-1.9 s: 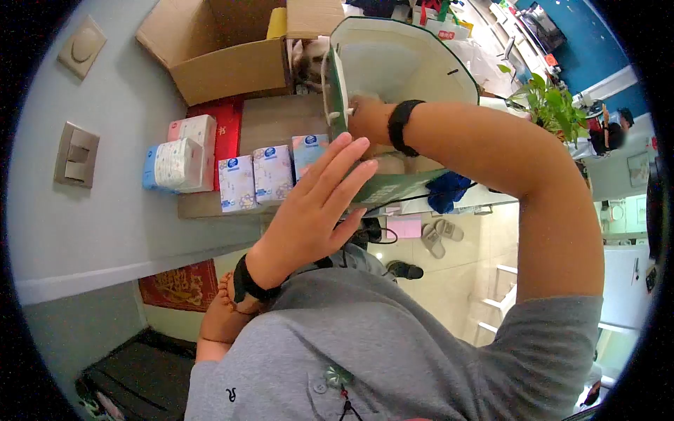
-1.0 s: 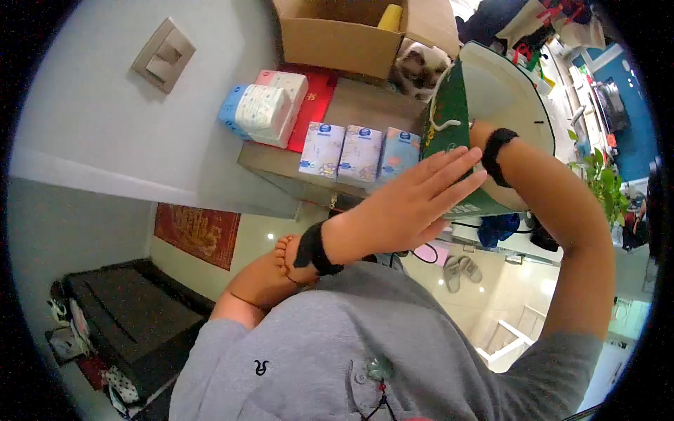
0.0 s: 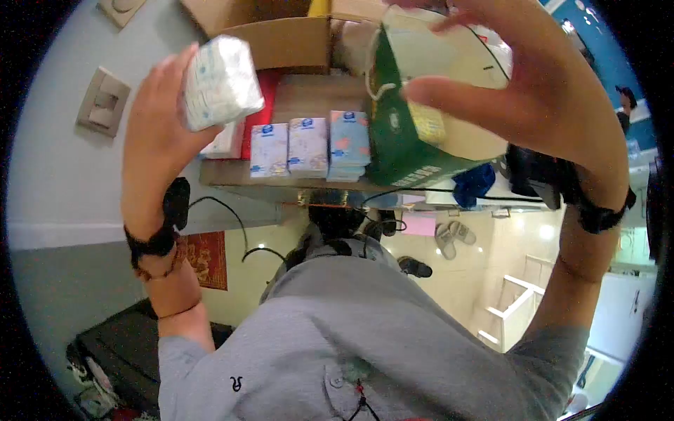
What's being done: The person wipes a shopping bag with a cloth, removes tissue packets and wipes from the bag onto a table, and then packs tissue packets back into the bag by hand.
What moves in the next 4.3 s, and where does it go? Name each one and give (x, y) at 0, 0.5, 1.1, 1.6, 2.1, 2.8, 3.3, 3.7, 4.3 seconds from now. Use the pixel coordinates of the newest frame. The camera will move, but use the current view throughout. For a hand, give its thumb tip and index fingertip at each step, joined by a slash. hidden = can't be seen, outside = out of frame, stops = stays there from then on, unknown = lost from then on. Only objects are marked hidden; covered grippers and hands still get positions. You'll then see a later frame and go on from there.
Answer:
blue and white dotted tissue pack: (219, 84) (481, 46) (430, 140) (427, 139) (432, 137) (432, 137) (435, 152) (438, 142) (438, 142)
pink and white tissue pack: (227, 97) (227, 97) (227, 97) (227, 97) (227, 97) (227, 97) (227, 97) (227, 97) (214, 102)
yellow patterned tissue pack: (427, 123) (427, 123) (427, 123) (427, 123) (405, 123) (417, 114) (424, 110) stops
left hand: (207, 120)/(196, 49) (423, 141)/(462, 77) (421, 186)/(429, 180) (416, 180)/(423, 178) (420, 181)/(431, 176) (416, 178)/(433, 172) (421, 181)/(428, 174) (237, 118)/(208, 93) (237, 151)/(200, 130)
right hand: (466, 102)/(435, 45) (511, 85)/(504, 61) (449, 173)/(446, 133) (433, 168)/(439, 143) (423, 129)/(403, 111) (402, 122)/(393, 98) (408, 147)/(412, 132) (446, 31)/(430, 20) (239, 62)/(226, 49)

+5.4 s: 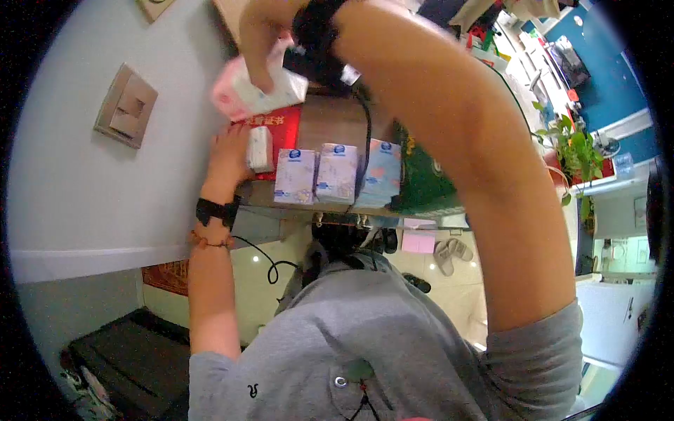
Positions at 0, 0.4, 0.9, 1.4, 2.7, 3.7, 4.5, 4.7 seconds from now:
pink and white tissue pack: (258, 87) (348, 90) (459, 114) (436, 106) (453, 106) (453, 106) (453, 106) hidden
blue and white dotted tissue pack: (256, 148) (257, 85) (398, 127) (394, 146) (492, 108) (459, 148) (459, 140) (459, 140)
left hand: (247, 162)/(247, 130) (269, 118)/(220, 63) (394, 171)/(376, 74) (384, 184)/(378, 94) (469, 199)/(491, 159) (300, 163)/(279, 136) (276, 175)/(280, 178) (281, 178)/(274, 173)
right hand: (294, 97)/(297, 84) (543, 228)/(527, 156) (481, 134)/(481, 114) (454, 132)/(441, 95) (504, 95)/(491, 97) (451, 147)/(455, 129) (451, 114)/(463, 98) (533, 106)/(514, 86)

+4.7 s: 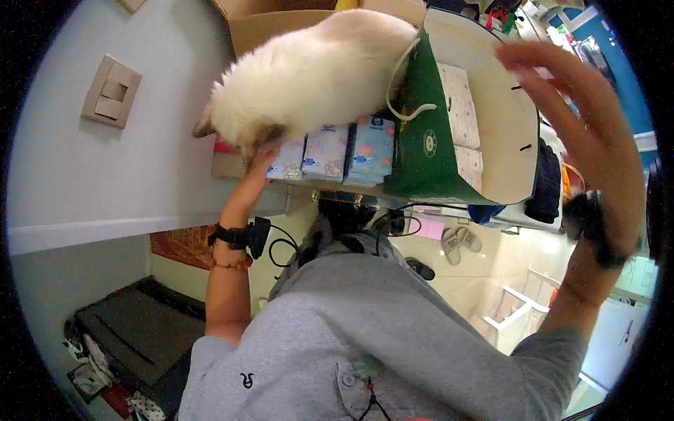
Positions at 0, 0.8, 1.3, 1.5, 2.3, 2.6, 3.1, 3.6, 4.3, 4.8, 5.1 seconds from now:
lavender floral tissue pack: (288, 158) (284, 152) (284, 154) (284, 156) (286, 160) (278, 187) hidden (578, 114) (494, 78) (495, 74) (520, 85)
stack of lavender floral tissue packs: (325, 153) (323, 152) (324, 149) (324, 152) (325, 156) (320, 185) (494, 119) (552, 44) (464, 33) (472, 37) (482, 38)
left hand: (270, 152)/(268, 147) (276, 146)/(288, 146) (275, 148)/(284, 146) (275, 146)/(285, 145) (279, 152)/(288, 153) (268, 178)/(283, 173) (215, 196)/(262, 111) (583, 125)/(561, 92) (485, 64)/(484, 60) (478, 54)/(484, 56) (508, 58)/(503, 67)
right hand: (536, 74)/(511, 49) (327, 189)/(348, 150) (319, 168)/(328, 159) (319, 163)/(327, 154) (316, 160)/(312, 157) (305, 202)/(311, 178) (534, 225)/(453, 101) (564, 59)/(537, 59) (481, 44)/(465, 42) (499, 15)/(498, 8) (503, 34)/(475, 44)

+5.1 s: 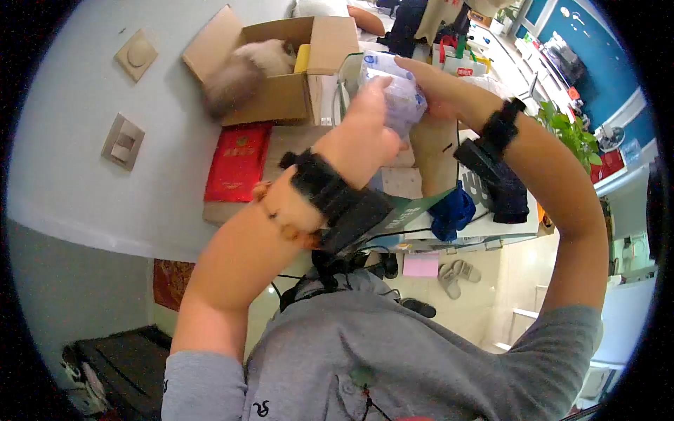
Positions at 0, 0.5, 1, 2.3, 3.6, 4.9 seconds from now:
stack of lavender floral tissue packs: (386, 65) (373, 63) (375, 72) stops
blue tissue pack with pink flowers: (317, 167) (317, 167) (317, 167) (297, 205) (393, 136) (458, 92)
blue tissue pack with pink flowers: (324, 200) (324, 200) (324, 200) (303, 189) (387, 163) (402, 143)
blue tissue pack with pink flowers: (326, 212) (326, 212) (326, 212) (303, 181) (385, 178) hidden
left hand: (390, 73)/(403, 83) (269, 103)/(276, 100) (309, 150)/(310, 143) (283, 203)/(297, 197) (368, 142)/(378, 125) (389, 203)/(386, 208)
right hand: (391, 54)/(378, 73) (380, 42)/(370, 58) (350, 286)/(336, 251) (295, 209)/(305, 193) (389, 124)/(406, 142) (479, 113)/(473, 88)

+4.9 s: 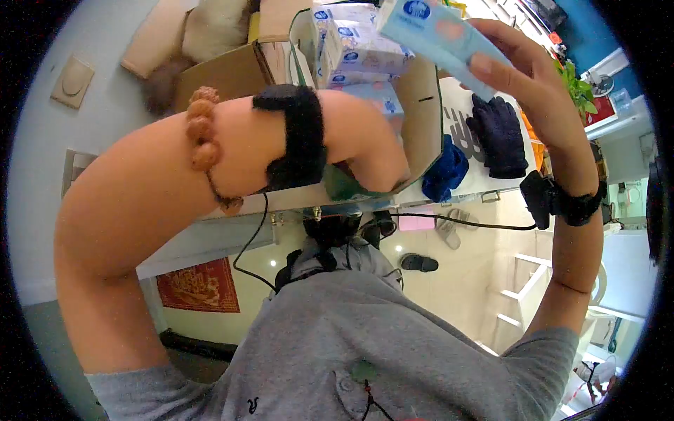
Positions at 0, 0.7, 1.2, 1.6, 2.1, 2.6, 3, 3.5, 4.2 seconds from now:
blue tissue pack with pink flowers: (442, 38) (419, 122) (387, 152) (384, 159) (432, 74) (355, 104) (337, 113) (337, 119) (334, 109)
blue tissue pack with pink flowers: (377, 105) (340, 115) (369, 115) (362, 103) (304, 48) (253, 60) (258, 158) (349, 203) (343, 199)
left hand: (370, 182)/(368, 185) (342, 99)/(360, 77) (343, 126)/(367, 96) (346, 118)/(372, 87) (365, 43)/(329, 3) (228, 108)/(197, 43) (249, 221)/(200, 161) (325, 250)/(339, 234) (321, 246)/(333, 228)
right hand: (477, 65)/(461, 32) (449, 120)/(434, 92) (390, 147)/(399, 132) (390, 172)/(387, 146) (484, 89)/(446, 41) (386, 118)/(361, 82) (362, 162)/(335, 114) (370, 169)/(323, 118) (363, 167)/(339, 125)

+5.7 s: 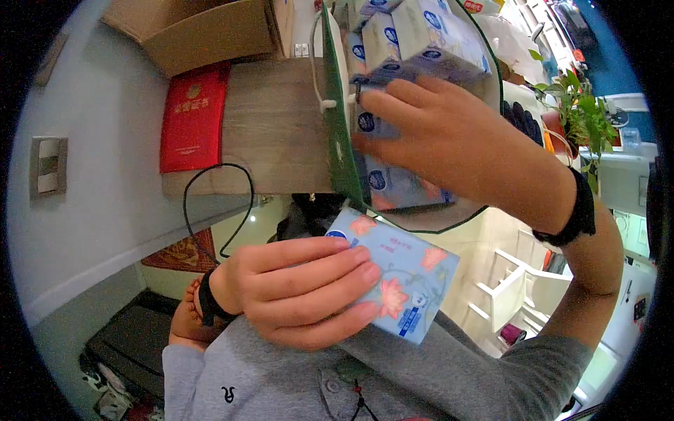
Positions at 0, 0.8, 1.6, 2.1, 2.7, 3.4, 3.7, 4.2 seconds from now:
lavender floral tissue pack: (442, 41) (442, 41) (442, 41) (442, 41) (404, 96) (409, 95) (405, 101) (405, 101)
blue tissue pack with pink flowers: (394, 274) (384, 280) (441, 166) (412, 173) (412, 179) stops
left hand: (345, 306)/(365, 300) (339, 310)/(359, 304) (422, 223)/(458, 200) (385, 222)/(401, 197) (387, 231)/(404, 211) (393, 233)/(389, 154) (380, 222)/(392, 148) (344, 139)/(308, 62)
right hand: (406, 161)/(361, 135) (426, 182)/(424, 149) (491, 118)/(470, 71) (492, 126)/(480, 67) (434, 136)/(398, 60) (444, 135)/(436, 66) (418, 49)/(437, 25) (484, 48)/(494, 30)

